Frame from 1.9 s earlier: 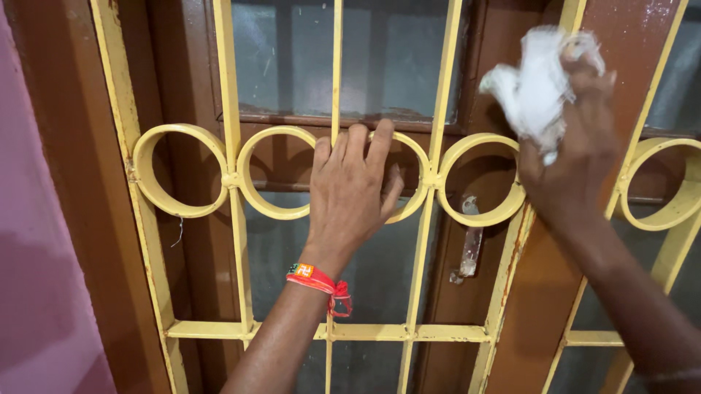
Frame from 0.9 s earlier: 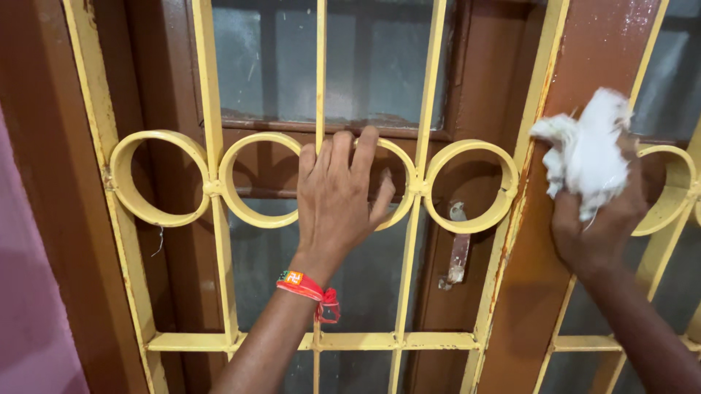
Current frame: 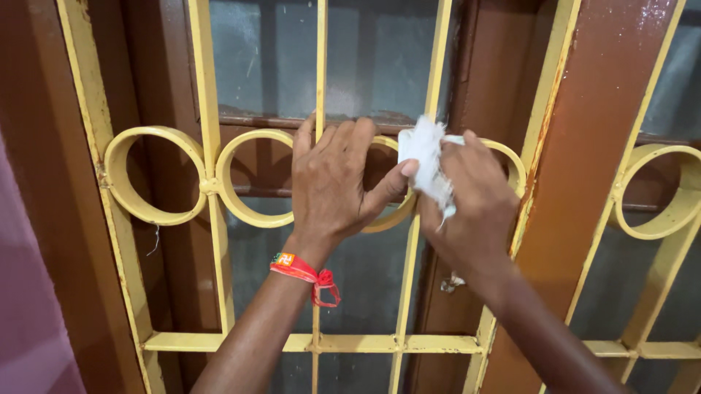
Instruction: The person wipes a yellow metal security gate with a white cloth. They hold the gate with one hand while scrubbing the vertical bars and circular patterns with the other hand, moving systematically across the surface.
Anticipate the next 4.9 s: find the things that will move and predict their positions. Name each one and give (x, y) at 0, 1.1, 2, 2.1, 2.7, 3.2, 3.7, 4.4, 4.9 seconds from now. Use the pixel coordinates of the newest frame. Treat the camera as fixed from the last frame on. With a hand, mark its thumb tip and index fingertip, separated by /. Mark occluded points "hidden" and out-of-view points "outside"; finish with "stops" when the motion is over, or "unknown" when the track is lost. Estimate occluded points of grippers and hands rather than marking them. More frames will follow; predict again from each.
white cloth: (427, 160) (626, 110) (556, 117) (542, 165) (586, 107) (607, 104) (550, 181) (542, 193) (593, 90)
left hand: (416, 164)/(368, 144) (407, 143)/(367, 139) (402, 147)/(371, 142) (402, 146)/(371, 142) (435, 169)/(403, 114) (440, 166)/(442, 81) (440, 170)/(423, 79) (445, 171)/(427, 84) (433, 198)/(418, 120)
right hand: (434, 180)/(439, 158) (583, 157)/(595, 123) (524, 165)/(558, 135) (512, 206)/(532, 180) (551, 155)/(581, 120) (569, 151)/(592, 120) (528, 211)/(544, 186) (518, 237)/(529, 206) (555, 153)/(568, 120)

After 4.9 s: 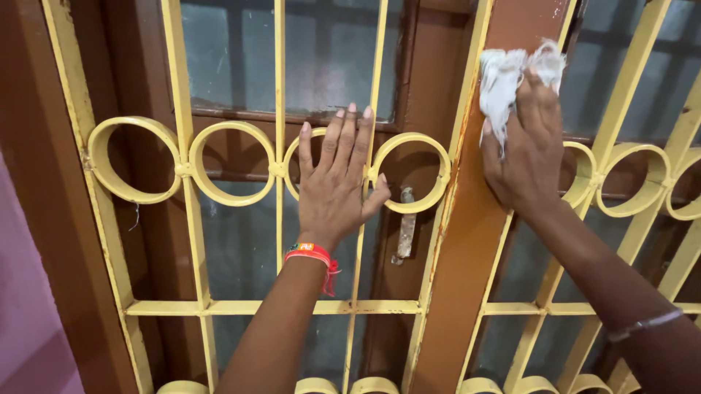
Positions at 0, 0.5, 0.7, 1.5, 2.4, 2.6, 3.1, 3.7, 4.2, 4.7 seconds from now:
white cloth: (513, 85) (451, 222) (492, 105) (504, 67) (433, 218) (455, 151) (444, 218) (449, 135) (504, 29) (472, 127)
left hand: (382, 178)/(365, 110) (381, 174)/(363, 106) (384, 173)/(364, 107) (384, 170)/(356, 106) (377, 154)/(343, 109) (374, 153)/(341, 109) (373, 152)/(340, 110) (369, 153)/(336, 113) (363, 153)/(336, 111) (366, 162)/(342, 110)
right hand: (485, 139)/(495, 111) (463, 262)/(445, 229) (483, 160)/(488, 132) (487, 131)/(491, 105) (445, 247)/(424, 214) (453, 192)/(445, 157) (454, 236)/(437, 209) (448, 182)/(439, 140) (484, 95)/(494, 64) (464, 169)/(465, 142)

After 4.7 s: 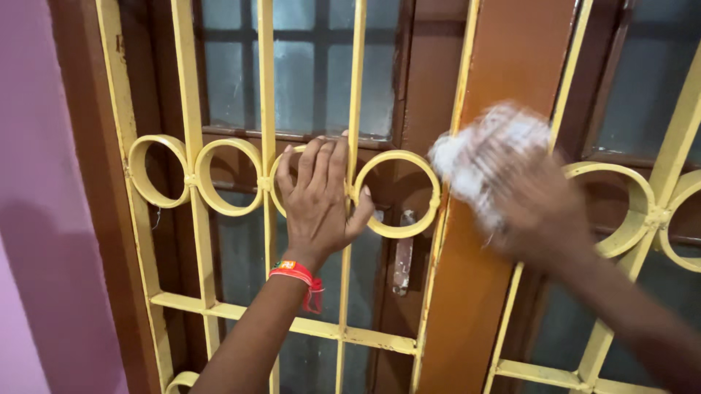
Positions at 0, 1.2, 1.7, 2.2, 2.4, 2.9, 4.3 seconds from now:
white cloth: (485, 156) (473, 243) (488, 142) (512, 130) (529, 86) (508, 142) (478, 140)
left hand: (365, 188)/(341, 137) (370, 193)/(344, 141) (373, 191)/(347, 140) (376, 188)/(344, 141) (376, 187)/(342, 139) (429, 191)/(412, 114) (589, 230)/(546, 139)
right hand: (475, 202)/(478, 173) (472, 274)/(466, 238) (479, 198)/(480, 169) (509, 190)/(512, 157) (514, 153)/(523, 122) (507, 197)/(504, 160) (481, 203)/(524, 120)

